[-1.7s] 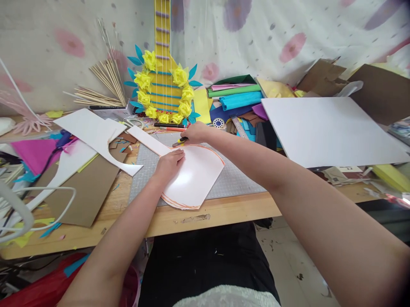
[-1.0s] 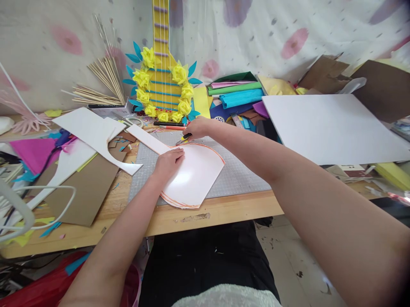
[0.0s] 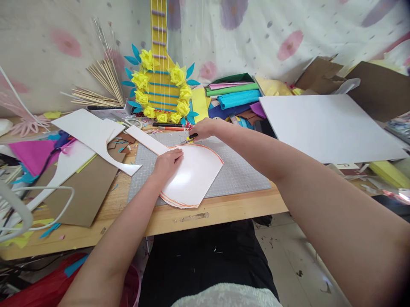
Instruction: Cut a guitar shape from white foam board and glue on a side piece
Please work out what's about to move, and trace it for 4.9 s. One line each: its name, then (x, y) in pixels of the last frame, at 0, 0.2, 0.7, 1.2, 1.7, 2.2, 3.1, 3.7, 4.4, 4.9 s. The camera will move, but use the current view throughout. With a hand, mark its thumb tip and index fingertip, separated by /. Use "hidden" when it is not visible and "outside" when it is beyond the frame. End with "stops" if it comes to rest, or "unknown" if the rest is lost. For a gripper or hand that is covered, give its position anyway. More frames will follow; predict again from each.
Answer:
guitar-shaped white foam board: (188, 172) (188, 172) (187, 172) (187, 171) (187, 171) (186, 171) (185, 165) stops
yellow and black utility knife: (193, 136) (195, 136) (201, 137) (209, 140) (224, 145) (240, 154) (239, 154) (242, 165) (256, 162) (234, 149)
left hand: (181, 157)/(185, 154) (181, 157)/(185, 154) (181, 156)/(184, 154) (181, 156)/(184, 154) (181, 156)/(184, 154) (181, 156)/(184, 154) (178, 149)/(180, 148) (178, 149)/(179, 148) (178, 149)/(180, 147) (182, 150)/(176, 137)
right hand: (195, 141)/(194, 138) (198, 141)/(196, 138) (203, 143)/(202, 140) (208, 146)/(209, 144) (213, 150)/(217, 149) (223, 156)/(229, 157) (221, 154)/(228, 156) (225, 161)/(229, 161) (233, 157)/(240, 160) (214, 137)/(219, 135)

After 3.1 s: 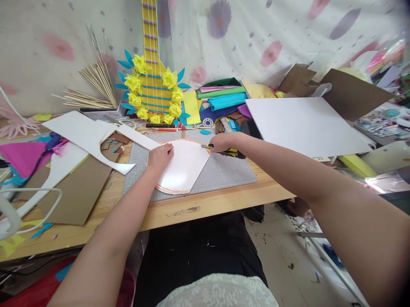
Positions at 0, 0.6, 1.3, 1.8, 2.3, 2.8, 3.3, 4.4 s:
yellow and black utility knife: (227, 151) (230, 161) (242, 157) (222, 147) stops
left hand: (171, 149)/(173, 148) (171, 149)/(172, 147) (171, 149)/(173, 147) (174, 150)/(169, 137) (175, 148)/(172, 131) (178, 153)/(173, 136) (174, 151)/(173, 141) (165, 127)/(159, 127)
right hand: (212, 152)/(218, 154) (215, 158)/(220, 158) (222, 155)/(229, 157) (205, 137)/(210, 135) (194, 132)/(194, 139) (195, 136)/(196, 140) (207, 128)/(207, 131) (182, 129)/(176, 136)

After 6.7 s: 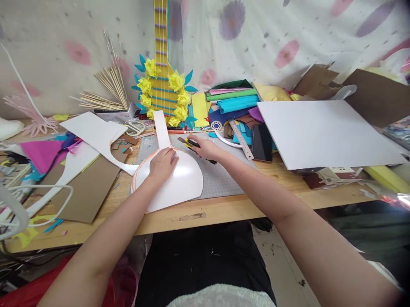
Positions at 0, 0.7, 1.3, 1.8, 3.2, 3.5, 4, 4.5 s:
guitar-shaped white foam board: (169, 175) (169, 176) (168, 176) (168, 176) (167, 173) (168, 173) (174, 152) (189, 165)
yellow and black utility knife: (197, 148) (191, 152) (197, 156) (204, 159) (225, 150) (232, 152) hidden hidden
left hand: (177, 159)/(178, 155) (179, 160)/(183, 157) (179, 161)/(183, 156) (179, 161)/(182, 156) (178, 155)/(182, 148) (187, 155)/(186, 148) (174, 119)/(173, 121) (181, 133)/(180, 141)
right hand: (192, 148)/(187, 139) (190, 153)/(183, 148) (199, 156)/(189, 150) (203, 160)/(195, 154) (217, 149)/(215, 141) (200, 150)/(195, 149) (209, 138)/(206, 137) unknown

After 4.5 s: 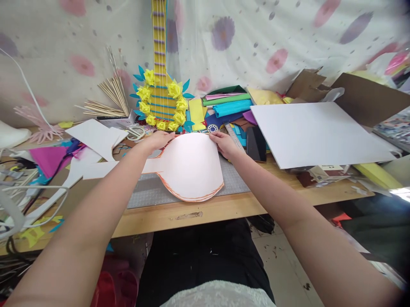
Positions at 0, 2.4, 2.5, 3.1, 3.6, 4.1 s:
guitar-shaped white foam board: (186, 166) (173, 158) (174, 159) (177, 153) (177, 174) (179, 173)
left hand: (179, 136)/(177, 144) (164, 148)/(160, 143) (164, 148)/(160, 143) (163, 130)/(169, 126) (149, 167)/(156, 165) (160, 155)/(153, 143)

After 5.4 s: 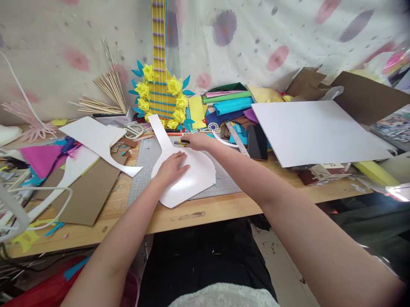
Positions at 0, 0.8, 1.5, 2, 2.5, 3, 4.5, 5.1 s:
guitar-shaped white foam board: (182, 171) (182, 172) (183, 173) (183, 173) (182, 172) (182, 173) (182, 172) (175, 167)
yellow and black utility knife: (187, 142) (189, 143) (193, 144) (196, 145) (200, 146) (204, 149) (210, 148) (198, 141)
left hand: (188, 166)/(187, 156) (188, 166)/(187, 156) (188, 166)/(187, 156) (188, 165)/(187, 156) (188, 165)/(187, 156) (188, 165)/(187, 156) (188, 163)/(186, 155) (183, 157)/(179, 147)
right hand: (188, 146)/(181, 141) (191, 146)/(182, 143) (194, 146)/(184, 143) (198, 147)/(188, 143) (201, 149)/(192, 144) (205, 150)/(196, 145) (211, 149)/(203, 144) (198, 145)/(190, 139)

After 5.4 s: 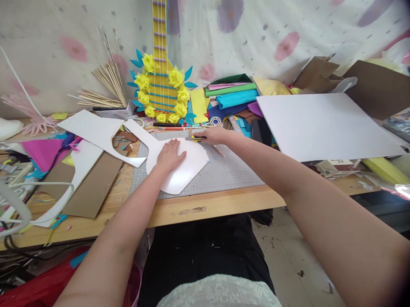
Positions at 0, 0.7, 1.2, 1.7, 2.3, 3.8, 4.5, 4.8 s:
guitar-shaped white foam board: (176, 163) (175, 162) (175, 162) (184, 153) (173, 159) (167, 160) stops
yellow and black utility knife: (201, 137) (206, 145) (211, 149) (223, 135) (201, 131) (207, 143) (216, 151) (224, 143)
left hand: (184, 152)/(179, 142) (184, 152)/(180, 142) (184, 152)/(179, 142) (178, 136)/(178, 128) (160, 139)/(154, 135) (183, 144)/(179, 136) stops
right hand: (201, 140)/(193, 135) (207, 146)/(200, 140) (210, 151)/(204, 144) (221, 137)/(215, 128) (202, 133)/(195, 127) (207, 145)/(200, 139) (216, 153)/(209, 146) (220, 146)/(215, 137)

